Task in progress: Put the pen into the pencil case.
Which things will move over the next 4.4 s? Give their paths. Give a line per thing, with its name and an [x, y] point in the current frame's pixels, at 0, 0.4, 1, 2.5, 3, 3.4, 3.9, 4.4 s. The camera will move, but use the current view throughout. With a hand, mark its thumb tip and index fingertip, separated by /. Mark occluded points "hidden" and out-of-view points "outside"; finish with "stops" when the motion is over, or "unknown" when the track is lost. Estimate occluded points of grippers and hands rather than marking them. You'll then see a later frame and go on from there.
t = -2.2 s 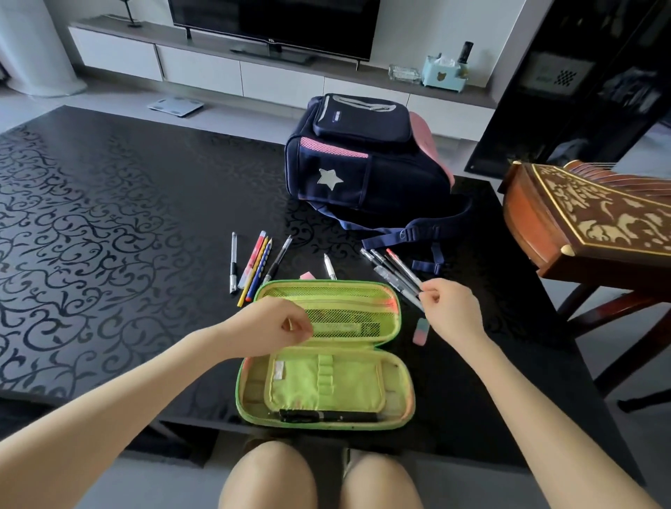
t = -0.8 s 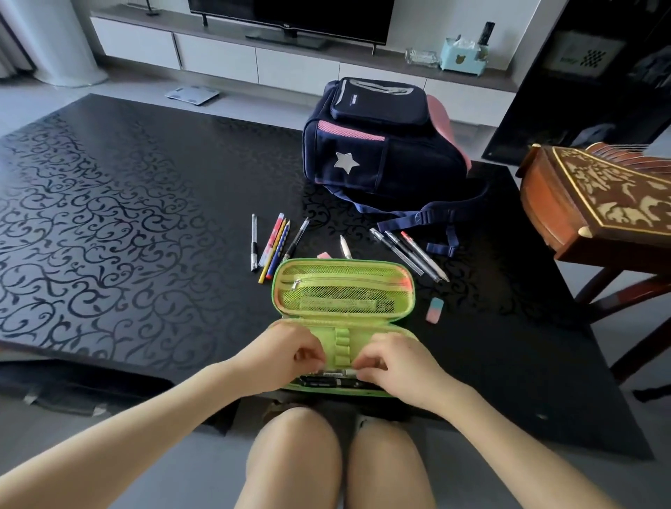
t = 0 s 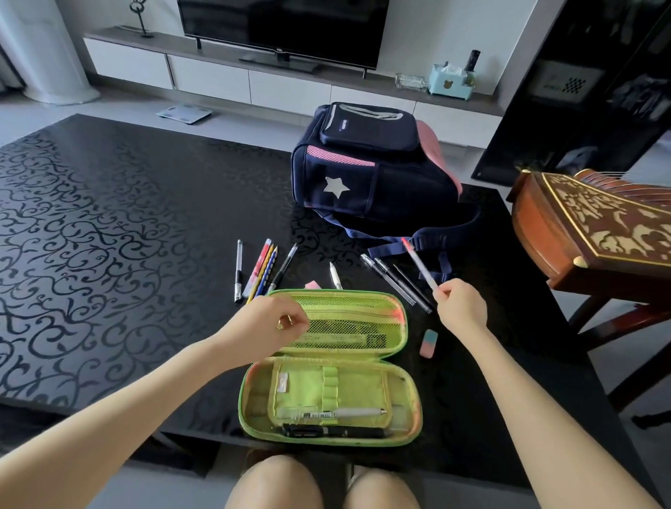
clear pen with red tip: [420, 264] [332, 369] [313, 402] [288, 396] stops
clear gel pen with black grip: [283, 268] [283, 268] [283, 268] [299, 348] [322, 377] [313, 384] stops
blue dotted pencil: [267, 272] [267, 272] [267, 272] [267, 272] [267, 272] [267, 272] [282, 261] [281, 373]
left hand: [307, 324]/[310, 329] [315, 360]/[319, 358] [288, 400]/[291, 393] [268, 353]/[286, 342] [276, 363]/[308, 344] [266, 294]/[261, 298] [276, 277]/[262, 277] [247, 374]/[252, 367]
right hand: [438, 289]/[440, 292] [359, 372]/[355, 375] [343, 366]/[352, 387] [361, 343]/[354, 338] [365, 363]/[358, 363] [349, 330]/[342, 331] [354, 329]/[348, 332] [368, 356]/[362, 360]

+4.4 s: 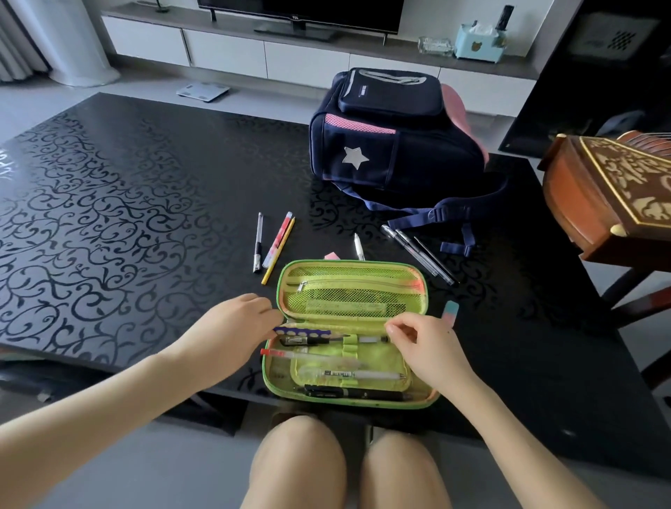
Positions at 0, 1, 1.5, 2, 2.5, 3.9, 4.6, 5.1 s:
clear pen with red tip: [307, 357] [307, 357] [307, 357] [307, 357] [310, 355] [361, 323] [344, 322] [345, 323]
blue dotted pencil: [302, 332] [334, 348] [343, 356] stops
yellow pencil: [279, 250] [282, 241] [299, 247] [329, 323] [299, 342] [366, 360] [341, 360] [341, 360]
red pen with translucent cap: [278, 239] [278, 239] [278, 239] [278, 239] [278, 239] [278, 239] [299, 232] [310, 369]
left hand: [270, 339]/[274, 333] [272, 269]/[266, 268] [258, 272]/[254, 276] [313, 322]/[311, 332] [279, 325]/[285, 325] [345, 351]/[339, 351] [277, 244]/[279, 243] [276, 352]/[293, 347]
right hand: [387, 325]/[381, 329] [375, 343]/[374, 340] [378, 329]/[378, 313] [370, 299]/[360, 295] [356, 359]/[360, 357] [392, 319]/[387, 318] stops

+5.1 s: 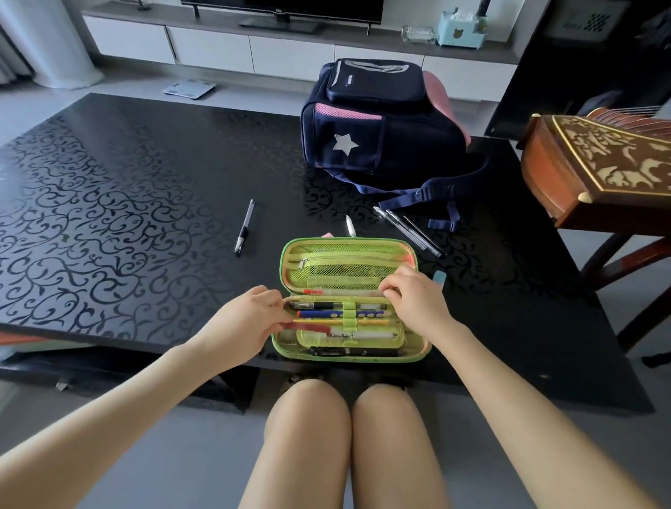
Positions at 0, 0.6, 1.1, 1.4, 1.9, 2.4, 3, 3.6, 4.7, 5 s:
white pen with black label: [354, 335] [348, 348] [348, 346] [349, 345] [350, 345] [348, 344] [336, 299] [348, 300] stops
red pen with translucent cap: [315, 329] [318, 326] [322, 328] [322, 326] [330, 325] [346, 330] [352, 324] stops
clear gel pen with black grip: [414, 233] [414, 233] [414, 233] [414, 233] [414, 233] [414, 233] [414, 233] [412, 233] [314, 334] [348, 336]
left hand: [283, 318]/[298, 315] [291, 316]/[306, 317] [294, 316]/[306, 318] [295, 311]/[306, 318] [301, 316]/[314, 319] [315, 327]/[321, 325] [294, 276]/[302, 275] [297, 249]/[304, 252] [277, 330]/[289, 325] [339, 346]/[341, 343]
right hand: [387, 285]/[380, 288] [377, 337]/[378, 334] [378, 335]/[378, 338] [377, 334]/[377, 336] [378, 335]/[377, 337] [378, 335]/[377, 335] [364, 297]/[364, 294] [435, 253]/[439, 248] [386, 328]/[381, 326] [386, 329]/[380, 328]

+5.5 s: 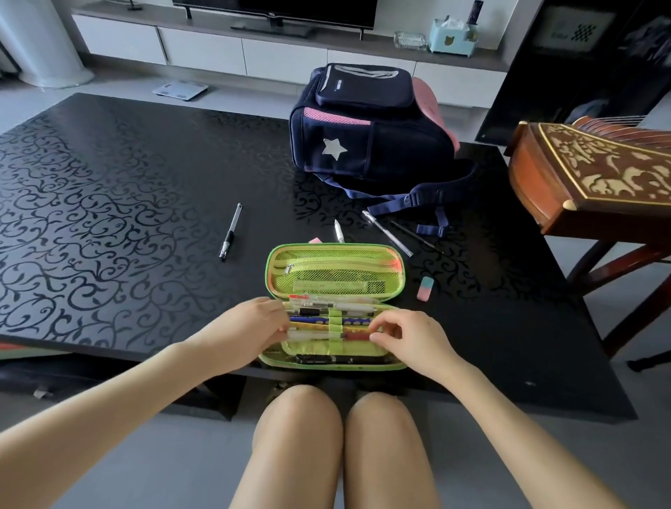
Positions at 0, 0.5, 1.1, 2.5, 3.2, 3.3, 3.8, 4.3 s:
clear gel pen with black grip: [312, 336] [308, 339] [328, 342] stops
slim black pen: [415, 236] [415, 236] [413, 235] [338, 342] [329, 351] stops
translucent white pen: [388, 234] [388, 234] [388, 234] [325, 285] [337, 313] stops
clear gel pen with black grip: [231, 232] [231, 232] [231, 232] [231, 232] [231, 232] [231, 232] [233, 218] [328, 320]
white retractable pen: [339, 231] [339, 231] [339, 231] [339, 231] [339, 231] [339, 231] [339, 229] [360, 264]
left hand: [290, 331]/[287, 329] [276, 349]/[274, 343] [307, 307]/[322, 284] [300, 292]/[302, 294] [290, 283]/[293, 277] [259, 259]/[262, 260] [228, 236]/[221, 243] [312, 317]/[317, 310]
right hand: [370, 334]/[368, 334] [369, 332]/[368, 331] [429, 246]/[433, 240] [373, 345]/[373, 340] [348, 307]/[347, 304] [349, 276]/[349, 283] [334, 240]/[350, 235] [362, 271]/[363, 269]

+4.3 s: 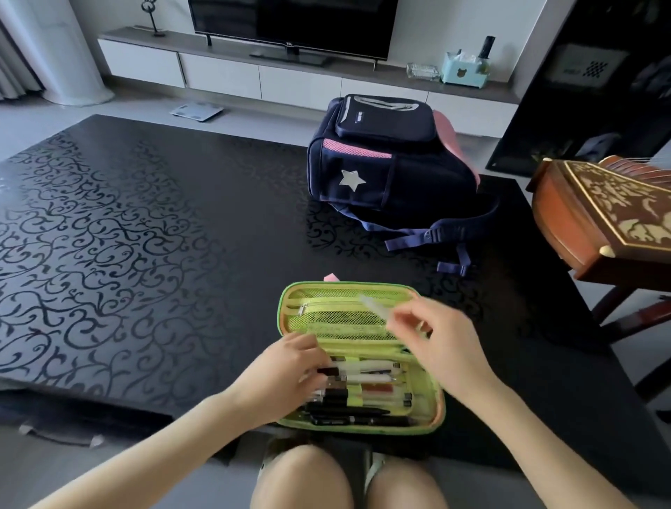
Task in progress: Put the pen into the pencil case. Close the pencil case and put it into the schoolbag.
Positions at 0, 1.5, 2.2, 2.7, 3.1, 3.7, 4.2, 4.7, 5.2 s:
green pencil case: [356, 360] [360, 382] [354, 359] [356, 358] [356, 358] [356, 358] [353, 350] [360, 361] [353, 357]
white retractable pen: [384, 312] [369, 408] [369, 408] [369, 408] [369, 408] [369, 408] [369, 408] hidden hidden
pink and blue eraser: hidden [358, 285] [476, 319] [422, 390] [414, 399] [425, 394] [425, 394] hidden hidden
pink and blue eraser: [331, 278] [331, 278] [459, 289] [424, 376] [417, 392] [421, 383] [421, 383] hidden hidden
left hand: [329, 369]/[333, 360] [305, 372]/[327, 349] [312, 301]/[325, 281] [332, 383]/[346, 347] [346, 403]/[355, 361] [335, 373]/[335, 326] [287, 297]/[305, 276] [298, 404]/[317, 373] [287, 327]/[312, 318]
right hand: [387, 322]/[387, 319] [355, 282]/[342, 268] [451, 296]/[451, 289] [411, 374]/[416, 351] [412, 369]/[415, 374] [419, 330]/[413, 332] [422, 291]/[413, 282] [449, 398]/[433, 373] [370, 412]/[365, 351]

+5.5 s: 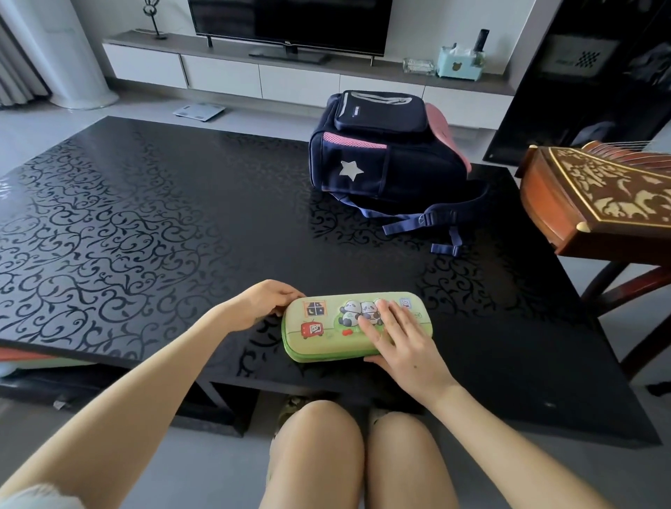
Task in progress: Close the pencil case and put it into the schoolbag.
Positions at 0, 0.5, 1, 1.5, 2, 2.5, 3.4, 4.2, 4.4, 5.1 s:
green pencil case: [354, 325] [355, 318] [358, 314] [357, 292] [362, 297] [367, 295] [351, 323] [394, 308] [487, 294] [514, 304]
left hand: [297, 296]/[310, 303] [273, 320]/[266, 331] [317, 335]/[315, 285] [369, 317]/[333, 283] [378, 316]/[341, 276] [356, 360]/[371, 298] [359, 360]/[391, 310] [390, 337]/[411, 273] [393, 284]/[404, 242] [439, 217]/[432, 201]
right hand: [368, 355]/[368, 315] [366, 353]/[368, 313] [367, 349]/[363, 309] [351, 333]/[366, 362] [343, 346]/[348, 359] [359, 354]/[361, 358] [436, 363]/[444, 366] [418, 348]/[434, 299] [489, 340]/[529, 312] [484, 271]/[507, 256]

